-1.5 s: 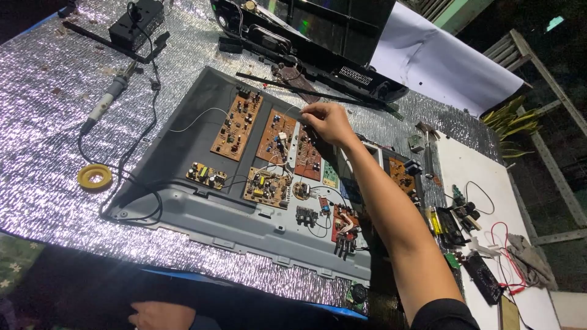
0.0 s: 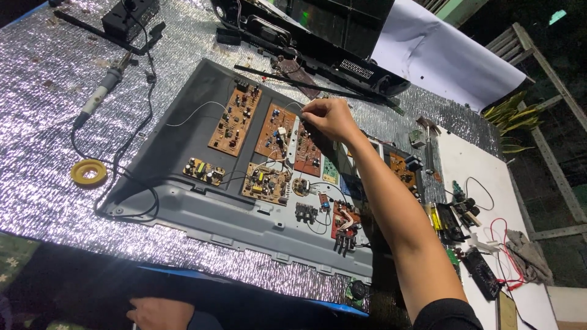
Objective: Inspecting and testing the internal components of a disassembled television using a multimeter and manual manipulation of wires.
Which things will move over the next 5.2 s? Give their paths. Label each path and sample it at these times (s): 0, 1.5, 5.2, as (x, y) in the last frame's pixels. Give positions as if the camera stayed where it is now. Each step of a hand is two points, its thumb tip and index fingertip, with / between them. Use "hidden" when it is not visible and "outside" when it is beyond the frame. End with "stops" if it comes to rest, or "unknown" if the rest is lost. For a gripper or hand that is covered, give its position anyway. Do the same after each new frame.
left hand: (175, 305)/(141, 304) (164, 294)/(137, 305) (175, 288)/(132, 303)
right hand: (304, 117)/(302, 114) (301, 119)/(300, 120) (303, 104)/(302, 101)

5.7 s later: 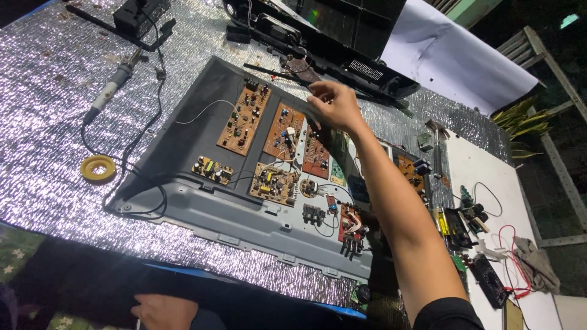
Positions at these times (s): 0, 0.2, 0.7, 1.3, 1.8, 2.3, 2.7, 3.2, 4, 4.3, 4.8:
left hand: (178, 299)/(160, 304) (182, 299)/(174, 307) (181, 300)/(174, 312) (302, 265)/(299, 244) (322, 159)/(328, 153) (312, 167)/(314, 171) (313, 167)/(314, 171) (314, 165)/(315, 170) stops
right hand: (309, 100)/(308, 89) (305, 100)/(297, 95) (313, 108)/(308, 101) (322, 115)/(317, 110) (321, 114)/(315, 106) (320, 113)/(314, 105) stops

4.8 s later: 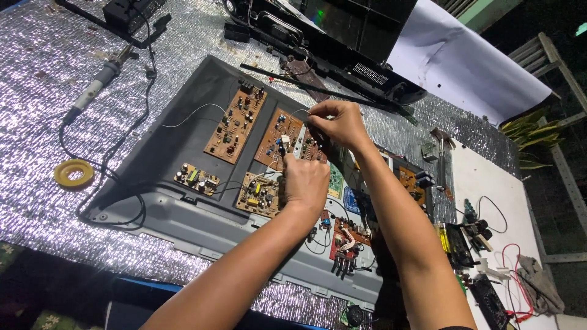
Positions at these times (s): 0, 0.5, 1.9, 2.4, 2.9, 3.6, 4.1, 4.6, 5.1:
short thin white wire: (301, 110) (301, 110) (301, 110) (301, 110) (283, 111) (283, 111) (287, 109) (288, 106) (291, 106)
left hand: (309, 175)/(312, 180) (308, 174)/(312, 181) (307, 176)/(310, 174) (348, 328)/(338, 317) unknown
right hand: (309, 121)/(307, 112) (308, 125)/(307, 114) (304, 129)/(304, 122) (308, 120)/(312, 101) (284, 103)/(282, 81) (253, 91)/(250, 87) (288, 101)/(274, 99) (288, 104)/(288, 88) (292, 107)/(290, 89)

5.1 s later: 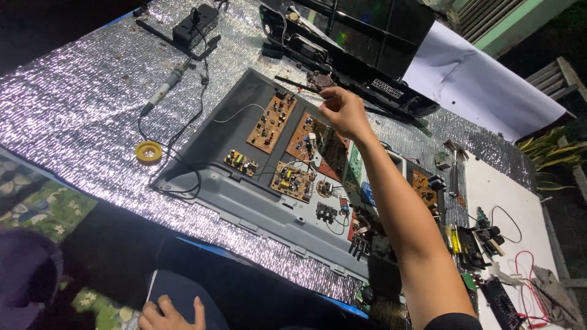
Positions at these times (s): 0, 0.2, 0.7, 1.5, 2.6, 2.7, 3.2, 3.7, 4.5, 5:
right hand: (320, 109)/(320, 95) (320, 117)/(320, 108) (324, 122)/(319, 117) (325, 126)/(320, 118) (325, 125)/(322, 117) (325, 124)/(322, 117) (326, 125)/(322, 117) (323, 121)/(320, 119) stops

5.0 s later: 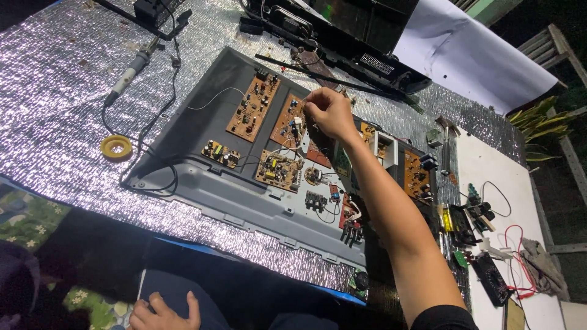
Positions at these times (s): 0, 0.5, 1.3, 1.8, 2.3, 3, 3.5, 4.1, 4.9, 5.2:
left hand: (189, 294)/(156, 298) (189, 293)/(156, 298) (189, 293)/(157, 299) (189, 294)/(156, 298) (188, 293)/(155, 296) (188, 294)/(156, 298) (211, 243)/(198, 226) (299, 164)/(282, 136) (298, 146)/(278, 123) (296, 144)/(285, 129)

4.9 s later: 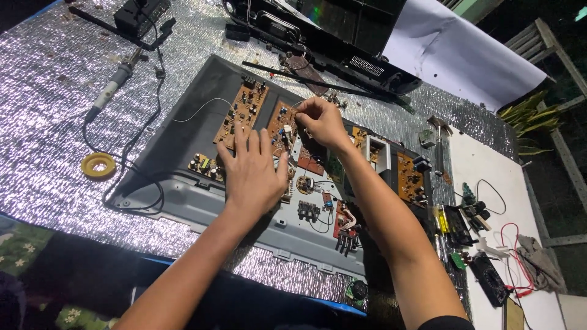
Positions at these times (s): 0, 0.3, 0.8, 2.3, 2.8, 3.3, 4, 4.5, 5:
long thin white wire: (203, 106) (203, 106) (203, 106) (203, 106) (203, 106) (203, 106) (178, 120) (212, 123) (225, 134)
left hand: (286, 157)/(265, 134) (284, 155)/(274, 139) (287, 139)/(269, 139) unknown
right hand: (298, 117)/(298, 110) (298, 118)/(298, 110) (296, 119)/(297, 111) (312, 121)/(299, 110) (315, 119)/(305, 108) (281, 99)/(272, 88) (183, 113)/(185, 114) (213, 128)/(213, 129) (222, 139)/(225, 137)

